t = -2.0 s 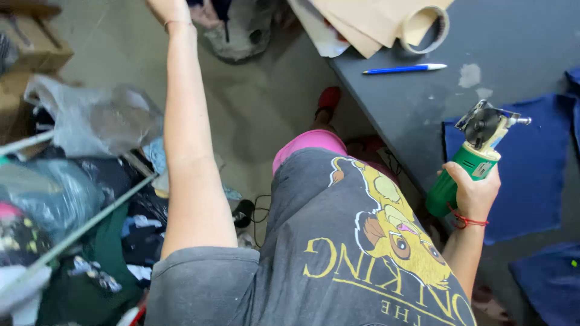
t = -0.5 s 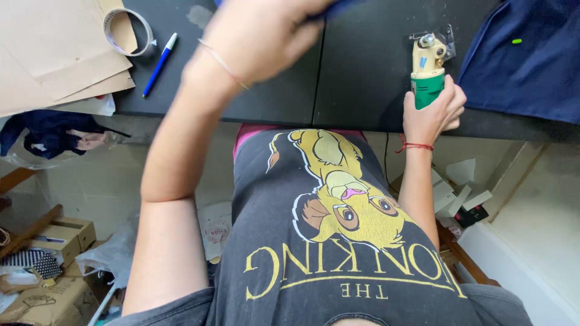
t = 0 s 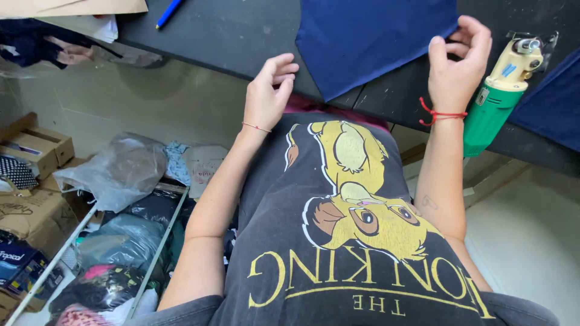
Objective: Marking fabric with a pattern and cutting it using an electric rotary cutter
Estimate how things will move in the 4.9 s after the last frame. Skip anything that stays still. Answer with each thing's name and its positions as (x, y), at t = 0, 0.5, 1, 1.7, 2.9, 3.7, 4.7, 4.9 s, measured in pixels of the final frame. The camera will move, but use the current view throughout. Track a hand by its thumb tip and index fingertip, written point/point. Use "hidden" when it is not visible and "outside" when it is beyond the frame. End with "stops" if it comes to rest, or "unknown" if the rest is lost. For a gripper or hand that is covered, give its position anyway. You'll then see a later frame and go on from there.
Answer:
small cut navy fabric piece: (376, 38) (371, 43) (333, 55) (315, 59) (317, 60) (320, 57) (316, 61) (319, 62)
left hand: (290, 81)/(296, 62) (323, 77)/(309, 83) (269, 83)/(269, 77) (261, 92)/(256, 91) (261, 79)/(252, 74) (258, 78)/(250, 69) (255, 69)/(255, 75) (259, 68)/(255, 75)
right hand: (439, 39)/(460, 22) (452, 22)/(468, 14) (402, 74)/(413, 62) (304, 75)/(298, 66) (305, 76)/(302, 62) (305, 77)/(302, 64) (286, 59)/(281, 49) (284, 60)/(278, 38)

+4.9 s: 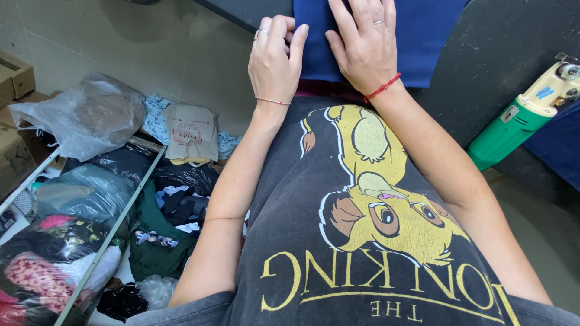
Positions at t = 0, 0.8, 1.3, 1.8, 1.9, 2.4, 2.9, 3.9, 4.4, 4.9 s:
small cut navy fabric piece: (373, 34) (370, 37) (371, 39) (371, 38) (371, 37) (373, 38) (373, 38) (392, 1) outside outside
left hand: (302, 27)/(293, 34) (292, 30)/(292, 38) (293, 59)/(290, 70) (301, 46)/(299, 42) (302, 35)/(298, 29) (299, 28)/(295, 31) (297, 26)/(293, 31) outside outside unknown
right hand: (329, 23)/outside (317, 35)/outside (320, 30)/outside (321, 32)/outside (321, 32)/outside (322, 30)/outside (322, 31)/(335, 1) outside outside unknown

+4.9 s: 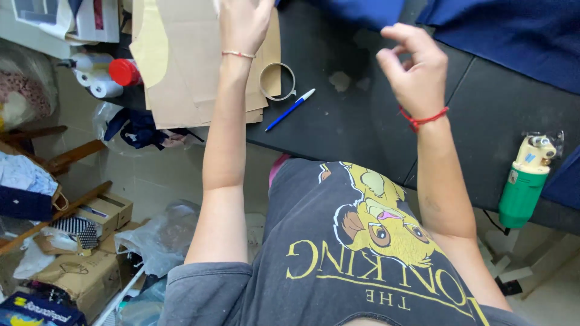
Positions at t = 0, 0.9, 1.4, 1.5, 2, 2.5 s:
green electric rotary cutter: (526, 179) (490, 176) (385, 144) (416, 149) stops
large navy fabric sheet: (517, 41) outside outside outside outside outside
left hand: outside/(255, 2) (432, 15)/(426, 7) (427, 9)/(408, 3) (426, 15)/(404, 16) (444, 26)/(446, 21) (475, 159)/(464, 162)
right hand: (385, 52)/(383, 34) (460, 180)/(485, 164) (362, 149)/(374, 125) (432, 144)/(433, 135) outside outside

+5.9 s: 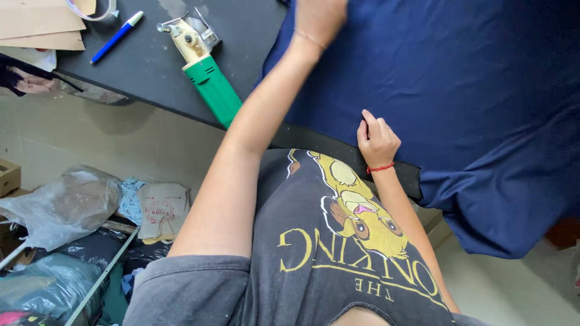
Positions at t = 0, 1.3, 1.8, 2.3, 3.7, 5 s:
yellow-brown paper pattern: hidden hidden hidden hidden (396, 103) (354, 109)
right hand: (367, 118)/(364, 111) (314, 115)/(308, 105) (313, 116)/(306, 108) (315, 120)/(311, 112) (468, 118)/(473, 115) (417, 146)/(409, 140)

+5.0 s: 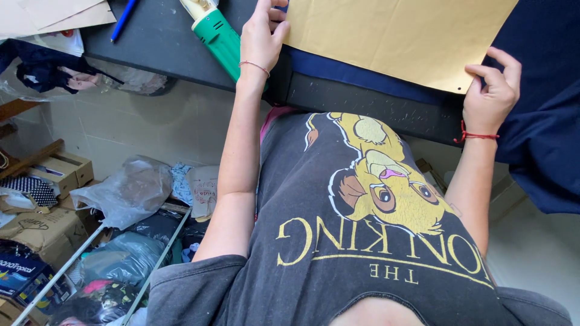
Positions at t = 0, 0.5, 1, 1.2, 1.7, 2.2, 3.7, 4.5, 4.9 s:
yellow-brown paper pattern: (394, 36) (393, 38) (405, 36) (411, 21) (441, 8) (393, 22) (418, 22) (402, 27) (394, 28)
left hand: (282, 27)/(284, 8) (284, 32)/(290, 13) (318, 14)/(313, 1) (322, 25)/outside (297, 8)/outside (314, 12)/outside (357, 11)/outside (285, 22)/(288, 5) (285, 16)/outside
right hand: (481, 72)/(469, 66) (483, 67)/(492, 55) (405, 93)/(447, 47) (464, 65)/(460, 50) (472, 19)/(505, 1) (525, 2)/outside (477, 49)/(482, 35) (469, 57)/(493, 41) (467, 55)/(493, 38)

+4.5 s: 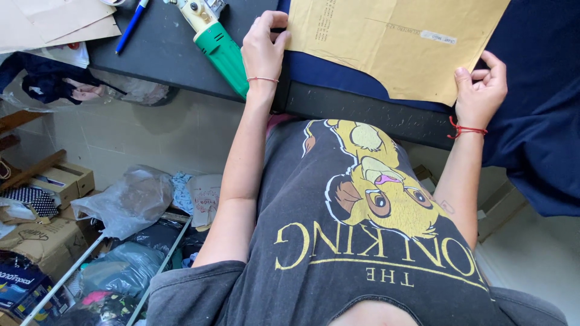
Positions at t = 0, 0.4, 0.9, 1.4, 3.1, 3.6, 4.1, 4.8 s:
yellow-brown paper pattern: (394, 41) (387, 42) (392, 42) (388, 17) stops
small lime green chalk: hidden hidden hidden (491, 67) hidden hidden outside (276, 25)
left hand: (284, 37)/(286, 21) (283, 30)/(282, 15) (289, 28)/(288, 15) (411, 55)/(428, 34) (350, 18)/outside (360, 27)/outside (342, 29)/outside (327, 61)/(322, 38)
right hand: (461, 67)/(483, 52) (459, 65)/(483, 49) (464, 66)/(484, 53) (490, 66)/(501, 60) unknown

